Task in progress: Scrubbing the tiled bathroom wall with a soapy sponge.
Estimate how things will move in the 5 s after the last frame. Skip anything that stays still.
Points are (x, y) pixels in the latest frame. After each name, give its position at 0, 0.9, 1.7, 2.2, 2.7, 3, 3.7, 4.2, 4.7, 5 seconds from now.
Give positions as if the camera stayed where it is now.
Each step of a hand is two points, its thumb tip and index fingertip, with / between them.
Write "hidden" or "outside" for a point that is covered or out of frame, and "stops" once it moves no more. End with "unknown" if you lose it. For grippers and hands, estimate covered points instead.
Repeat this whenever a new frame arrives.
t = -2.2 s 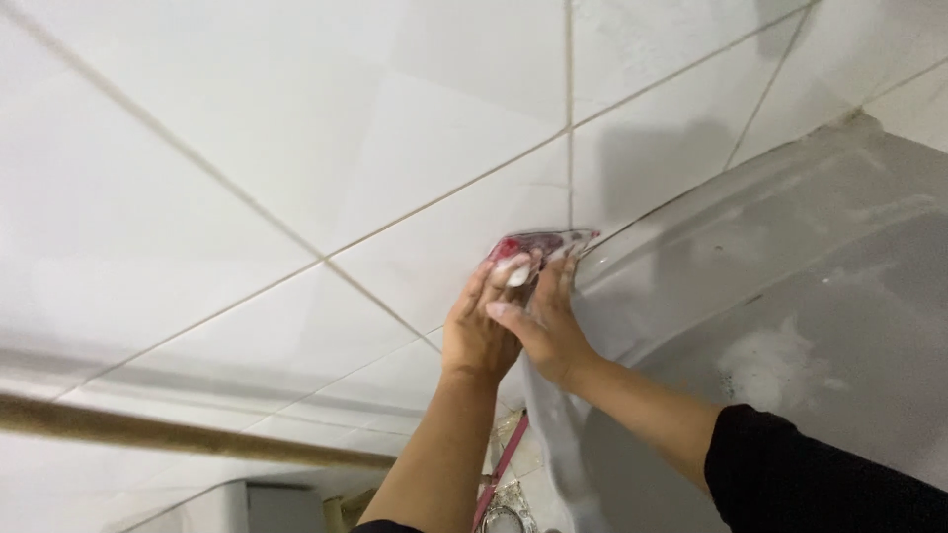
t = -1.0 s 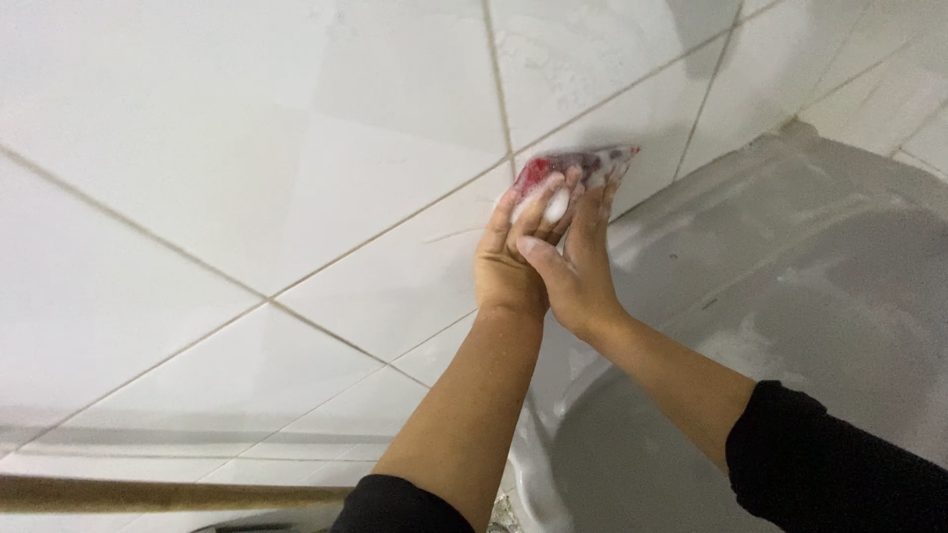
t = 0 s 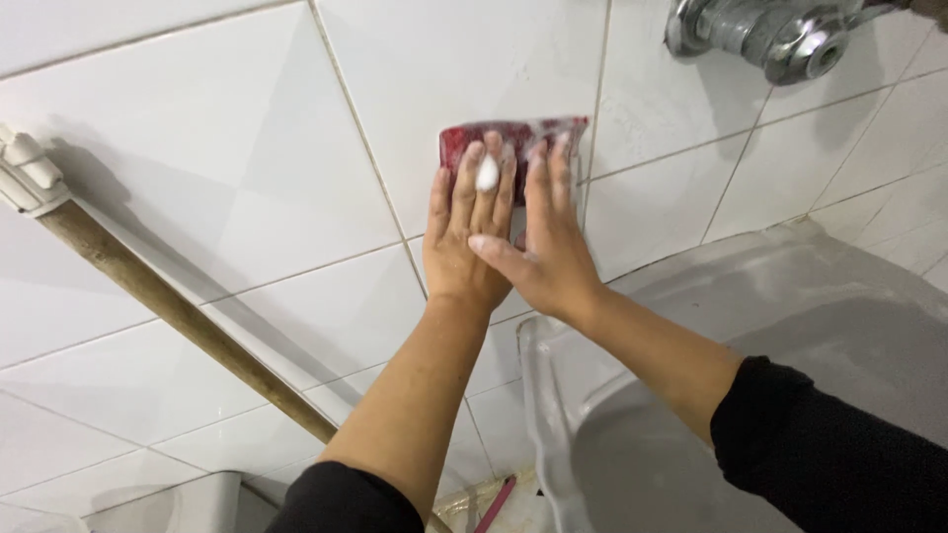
red soapy scouring sponge: (511, 161) (539, 132) (507, 55) outside (518, 11) (514, 143) (481, 80) outside outside outside
left hand: (512, 222)/(505, 149) (538, 185)/(542, 130) (508, 136)/(506, 35) (475, 5)/outside (517, 99)/outside (512, 211)/(512, 126) (470, 155)/(472, 74) (427, 1)/outside outside outside
right hand: (475, 242)/(546, 147) (483, 236)/(571, 122) (451, 159)/(543, 17) (418, 23)/outside (449, 143)/outside (465, 247)/(543, 118) (444, 169)/(513, 44) (405, 5)/outside outside outside

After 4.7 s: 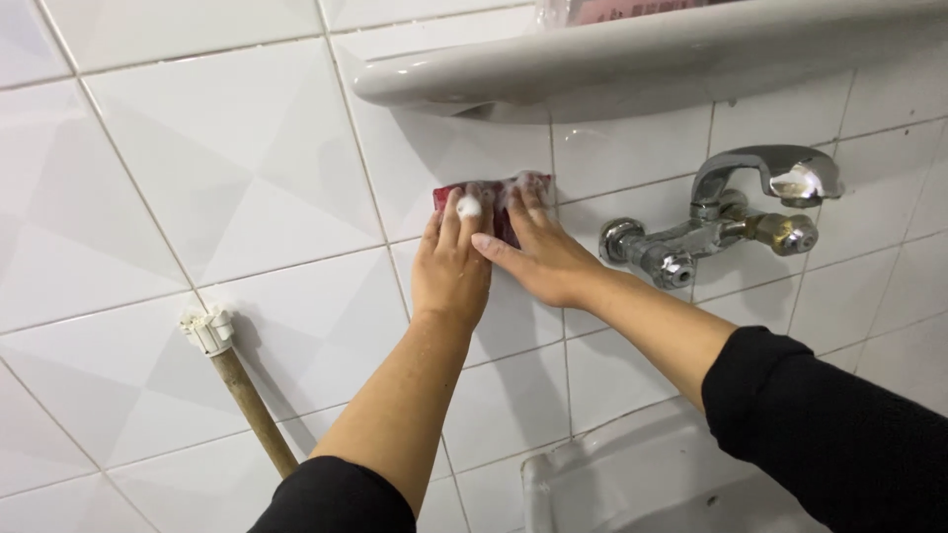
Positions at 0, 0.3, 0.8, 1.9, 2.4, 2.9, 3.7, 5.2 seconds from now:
red soapy scouring sponge: (495, 212) (491, 193) (494, 168) (504, 207) (517, 108) (519, 91) (519, 250) (559, 139)
left hand: (480, 263)/(487, 205) (488, 246)/(482, 184) (499, 233)/(487, 159) (520, 285)/(495, 196) (532, 215)/(514, 96) (552, 181)/(526, 78) (530, 346)/(515, 247) (549, 209)/(567, 148)
right hand: (480, 240)/(519, 188) (467, 252)/(503, 183) (471, 232)/(504, 160) (477, 284)/(515, 199) (487, 137)/(533, 83) (493, 128)/(537, 71) (494, 292)/(533, 235) (500, 143)/(573, 126)

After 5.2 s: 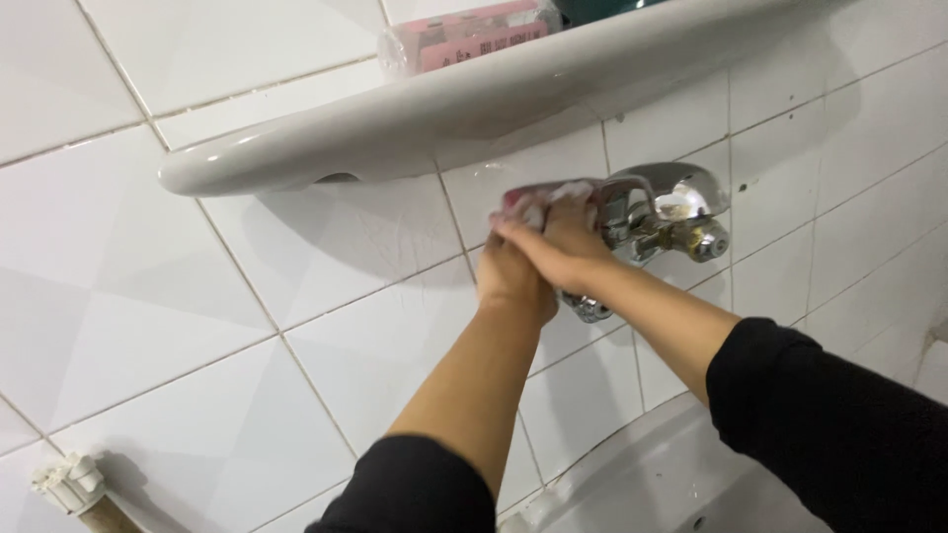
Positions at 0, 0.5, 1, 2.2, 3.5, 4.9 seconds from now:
red soapy scouring sponge: (551, 209) (511, 180) (542, 158) (465, 205) (436, 451) (320, 264)
left hand: (554, 278)/(560, 216) (505, 246)/(509, 181) (539, 229)/(548, 153) (457, 294)/(463, 218) outside/(423, 454) (332, 320)/(300, 251)
right hand: (498, 220)/(558, 195) (474, 218)/(523, 161) (492, 184)/(542, 135) (409, 245)/(477, 180) (413, 520)/(467, 429) (274, 369)/(323, 244)

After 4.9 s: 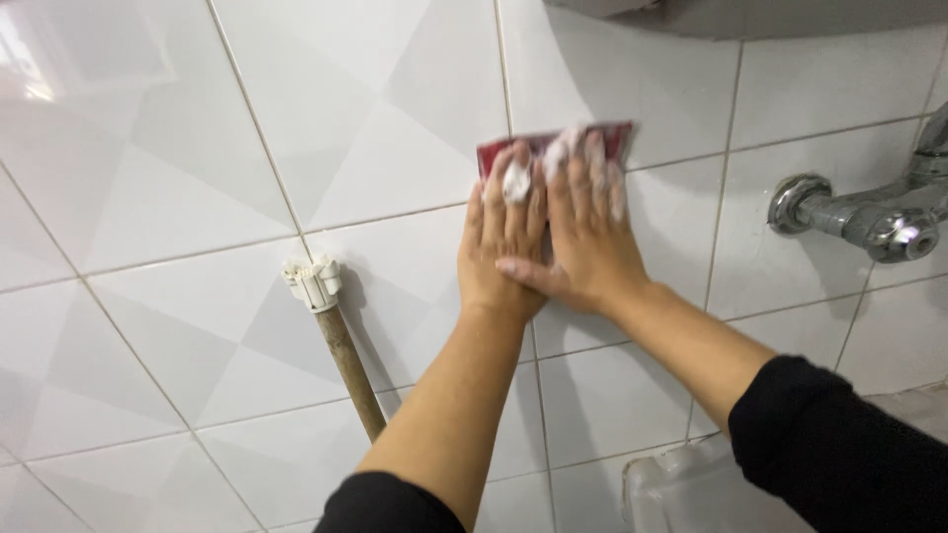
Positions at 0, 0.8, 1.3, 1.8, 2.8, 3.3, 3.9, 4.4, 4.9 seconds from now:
red soapy scouring sponge: (554, 172) (547, 88) (543, 93) (528, 237) (503, 200) (490, 236) (456, 152) (488, 280) (495, 380)
left hand: (550, 230)/(537, 154) (548, 153)/(528, 68) (542, 156)/(520, 67) (531, 300)/(512, 221) (505, 255)/(475, 179) (490, 312)/(467, 230) (482, 211)/(437, 141) (500, 335)/(469, 275) (470, 413)/(478, 372)
right hand: (498, 269)/(558, 148) (498, 175)/(553, 50) (482, 192)/(548, 64) (479, 333)/(529, 210) (448, 309)/(500, 172) (444, 346)/(487, 209) (410, 262)/(445, 131) (448, 394)/(488, 266) (517, 431)/(501, 376)

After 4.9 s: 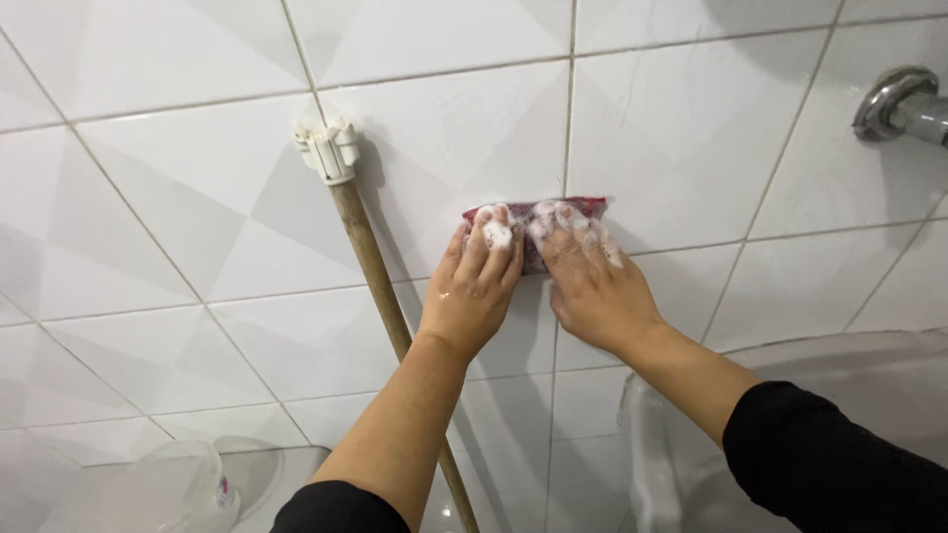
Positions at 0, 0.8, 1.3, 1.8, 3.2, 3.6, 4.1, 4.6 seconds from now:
red soapy scouring sponge: (533, 235) (531, 167) (530, 182) (484, 182) (460, 198) (455, 60) (567, 97) (538, 242)
left hand: (504, 269)/(516, 224) (490, 148)/(466, 136) (536, 235)/(538, 172) (496, 248)/(487, 170) (497, 278)/(460, 190) (489, 158)/(435, 29) (572, 213)/(566, 68) (552, 338)/(538, 231)
right hand: (552, 290)/(540, 231) (538, 159)/(563, 147) (542, 224)/(554, 149) (493, 264)/(506, 160) (468, 291)/(479, 176) (452, 166)/(464, 19) (542, 205)/(600, 64) (518, 322)/(566, 219)

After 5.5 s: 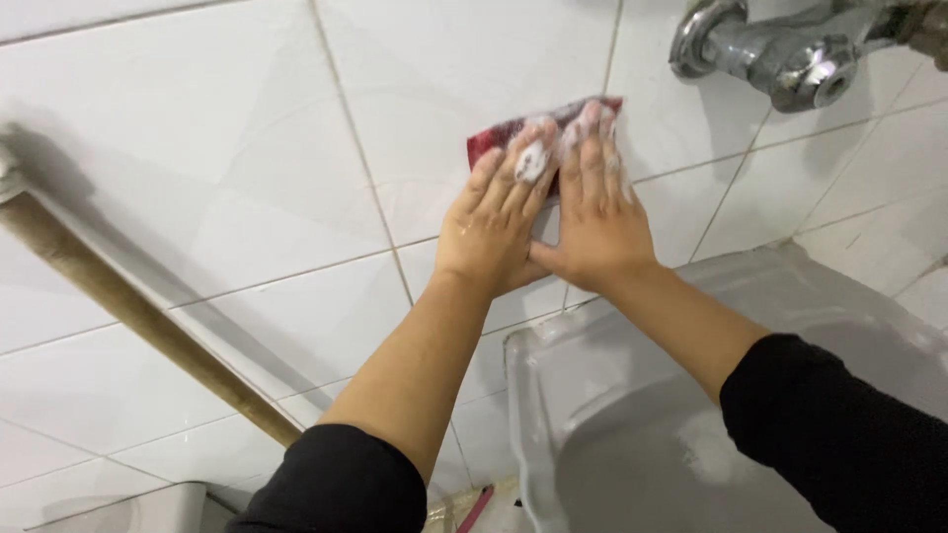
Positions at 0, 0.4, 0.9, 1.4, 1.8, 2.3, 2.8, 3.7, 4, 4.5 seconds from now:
red soapy scouring sponge: (545, 151) (530, 247) (487, 222) (588, 177) (622, 194) (569, 272) (532, 228) (536, 253) (544, 285) (549, 296)
left hand: (563, 248)/(550, 146) (514, 315)/(529, 250) (491, 293)/(493, 225) (596, 242)/(593, 179) (618, 255)/(626, 196) (554, 334)/(565, 280) (540, 275)/(535, 229) (532, 293)/(538, 256) (527, 327)/(540, 293) (524, 313)/(529, 335)
right hand: (534, 247)/(579, 130) (501, 327)/(547, 236) (488, 300)/(514, 209) (572, 243)/(616, 161) (595, 261)/(641, 181) (556, 331)/(583, 263) (525, 294)/(548, 219) (519, 320)/(548, 240) (526, 353)/(555, 281) (541, 312)/(585, 274)

